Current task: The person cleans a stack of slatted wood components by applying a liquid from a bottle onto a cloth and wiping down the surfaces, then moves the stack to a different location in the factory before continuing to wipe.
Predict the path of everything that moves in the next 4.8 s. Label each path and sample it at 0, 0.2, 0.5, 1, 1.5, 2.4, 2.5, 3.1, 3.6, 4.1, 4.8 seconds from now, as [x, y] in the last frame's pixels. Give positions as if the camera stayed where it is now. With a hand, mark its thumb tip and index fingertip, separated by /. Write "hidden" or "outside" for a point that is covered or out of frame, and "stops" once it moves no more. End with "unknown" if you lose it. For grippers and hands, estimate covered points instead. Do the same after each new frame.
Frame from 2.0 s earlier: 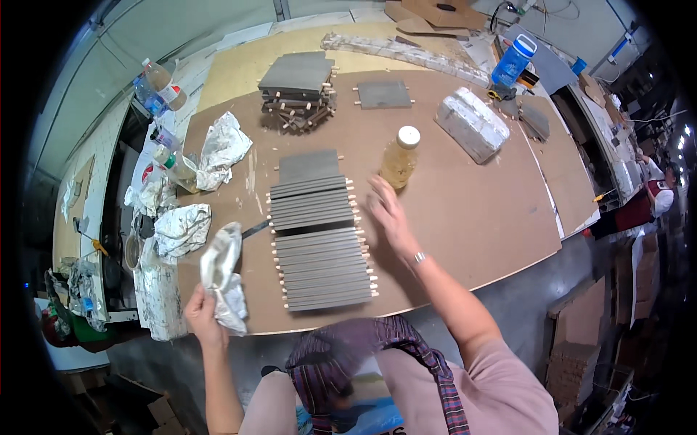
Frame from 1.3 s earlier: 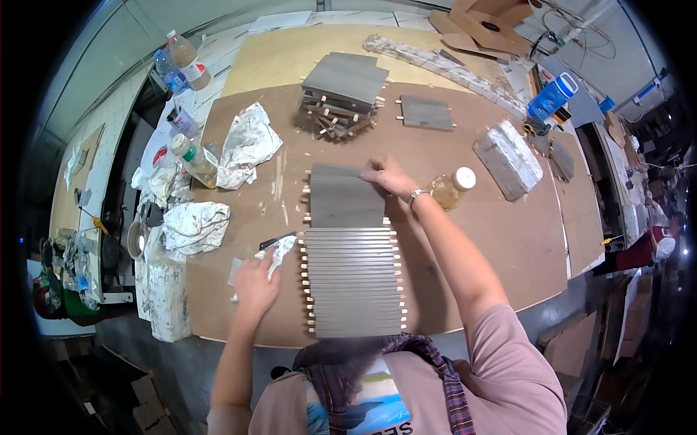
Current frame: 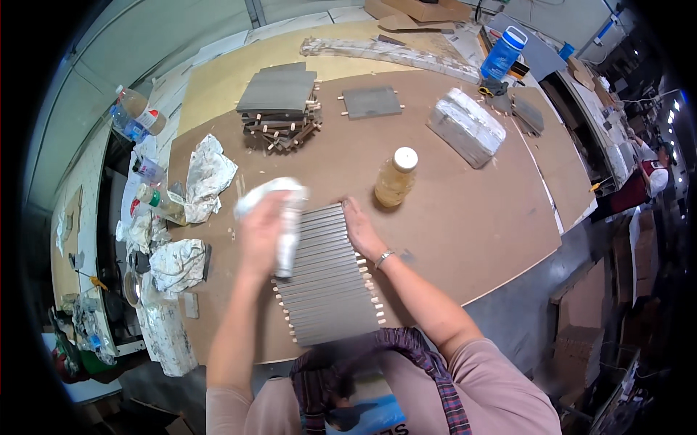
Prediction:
stained white wiping cloth: [281, 212] [265, 205] [289, 238] [242, 268] [343, 298] [317, 260] [308, 259] [312, 264] [317, 268] [259, 267] [279, 252]
white-capped bottle of yellow liquid: [395, 179] [395, 179] [395, 179] [395, 179] [395, 179] [380, 172] [362, 214] [374, 216] [388, 219] [408, 200] [405, 199]
left hand: [286, 219]/[293, 201] [272, 243]/[282, 230] [277, 281]/[290, 274] [234, 316]/[248, 298] [330, 296]/[329, 262] [287, 259]/[294, 242] [283, 251]/[292, 238] [287, 252]/[298, 240] [290, 259]/[302, 244] [229, 288]/[231, 265] [293, 281]/[292, 257]
right hand: [341, 207]/[337, 200] [343, 206]/[341, 200] [341, 203]/[338, 198] [359, 232]/[358, 200] [363, 289]/[359, 268] [375, 200]/[386, 164] [380, 219]/[374, 184] [387, 217]/[373, 203] [398, 220]/[384, 205] [396, 220]/[415, 188] [337, 214]/[334, 204]

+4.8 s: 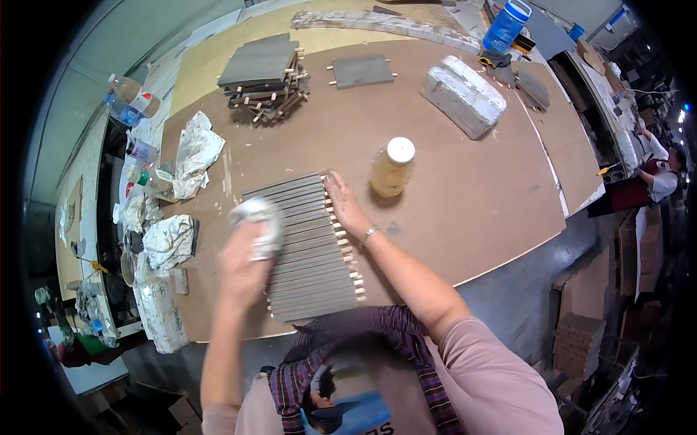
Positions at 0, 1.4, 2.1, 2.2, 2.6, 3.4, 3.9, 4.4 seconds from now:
stained white wiping cloth: [259, 223] [283, 236] [272, 236] [344, 254] [354, 262] [316, 242] [288, 277] [229, 281]
left hand: [273, 253]/[272, 228] [288, 292]/[298, 269] [289, 296]/[293, 271] [332, 308]/[345, 283] [317, 319]/[335, 295] [308, 298]/[313, 275] [270, 318]/[272, 301] [251, 315]/[253, 300]
right hand: [323, 184]/[322, 175] [338, 232]/[339, 206] [356, 284]/[363, 227] [346, 307]/[350, 248] [339, 297]/[344, 252] [339, 302]/[345, 246] [337, 308]/[342, 241] [337, 306]/[346, 235]

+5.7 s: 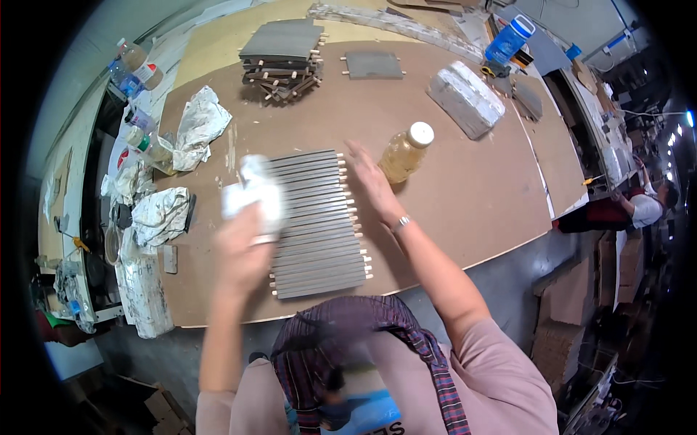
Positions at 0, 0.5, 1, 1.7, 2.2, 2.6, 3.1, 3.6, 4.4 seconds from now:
stained white wiping cloth: [256, 200] [321, 160] [255, 141] [314, 180] [310, 172] [299, 175] [272, 176] [310, 185] [311, 216]
left hand: [274, 232]/[274, 208] [292, 206]/[301, 185] [260, 179]/[274, 155] [312, 238]/[323, 219] [304, 227]/[312, 208] [306, 225]/[313, 209] [288, 224]/[294, 204] [303, 249]/[316, 229] [312, 263]/[321, 242]
right hand: [355, 165]/[348, 147] [344, 151]/[335, 160] [344, 152]/[329, 160] [338, 181]/[336, 162] [339, 176]/[338, 155] [331, 177]/[336, 152] [340, 175]/[340, 154] [339, 180]/[343, 156] [353, 211]/[355, 188]

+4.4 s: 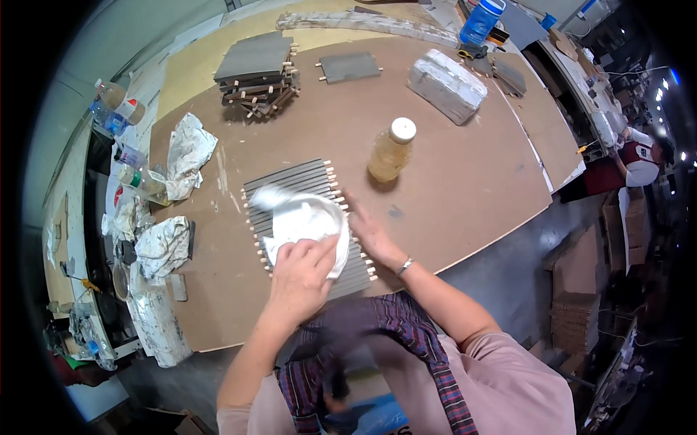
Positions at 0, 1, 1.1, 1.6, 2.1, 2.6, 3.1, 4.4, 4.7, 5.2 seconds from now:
stained white wiping cloth: [307, 226] [284, 265] [337, 239] [304, 243] [321, 234] [245, 282] [278, 250] [235, 255] [311, 215] [276, 217]
left hand: [315, 272]/[321, 251] [303, 289]/[300, 277] [350, 291]/[350, 276] [335, 289]/[340, 272] [344, 283]/[352, 268] [250, 298]/[245, 286] [288, 298]/[295, 280] [232, 272]/[231, 250] [317, 258]/[329, 239] [291, 267]/[300, 256]
right hand: [349, 214]/[348, 191] [361, 291]/[365, 220] [351, 296]/[354, 228] [344, 291]/[349, 226] [344, 291]/[346, 231] [351, 290]/[362, 236] [350, 286]/[363, 239] [351, 248]/[357, 208] [345, 235]/[344, 204] [341, 237]/[341, 205]

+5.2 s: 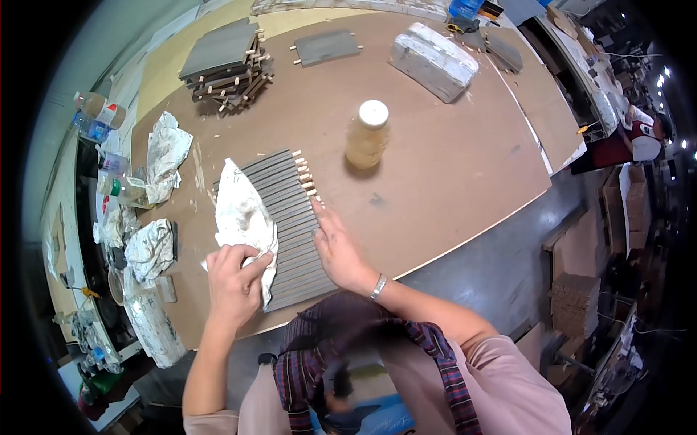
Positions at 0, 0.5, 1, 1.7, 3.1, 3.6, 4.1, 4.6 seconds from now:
stained white wiping cloth: [244, 220] [231, 270] [258, 261] [265, 246] [272, 260] [209, 256] [284, 180] [270, 201]
white-capped bottle of yellow liquid: [368, 136] [368, 136] [368, 136] [342, 137] [325, 191] [386, 155] [379, 154] [379, 154]
left hand: [264, 269]/[271, 258] [190, 264]/[191, 258] [234, 271]/[236, 250] [239, 244]/[240, 217] [250, 266]/[249, 231] [191, 278]/[184, 244] [273, 233]/[290, 196] [273, 260]/[275, 224]
right hand: [316, 233]/[314, 199] [252, 233]/[239, 220] [265, 232]/[249, 202] [340, 170]/[348, 129] [337, 194]/[321, 181] [365, 175]/[387, 136] [303, 160]/[295, 152] [292, 167]/[286, 161]

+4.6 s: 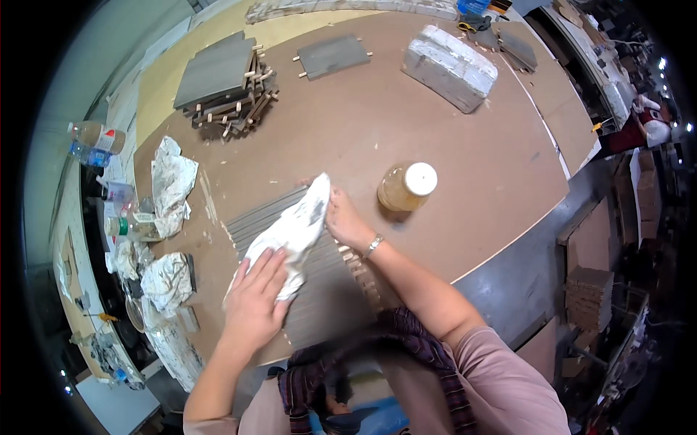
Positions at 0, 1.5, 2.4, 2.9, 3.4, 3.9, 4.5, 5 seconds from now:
stained white wiping cloth: [289, 239] [233, 222] [255, 279] [288, 283] [305, 296] [283, 306] [315, 321] [320, 321]
left hand: [298, 298]/[296, 264] [249, 250]/[260, 229] [256, 285]/[259, 261] [288, 305]/[308, 289] [314, 314]/[336, 298] [304, 318]/[325, 304] [327, 340]/[346, 330] [336, 332]/[349, 321]
right hand: [308, 199]/[300, 190] [308, 187]/[299, 190] [314, 206]/[310, 185] [315, 206]/[311, 187] [356, 323]/[351, 256] [353, 316]/[351, 257] stops

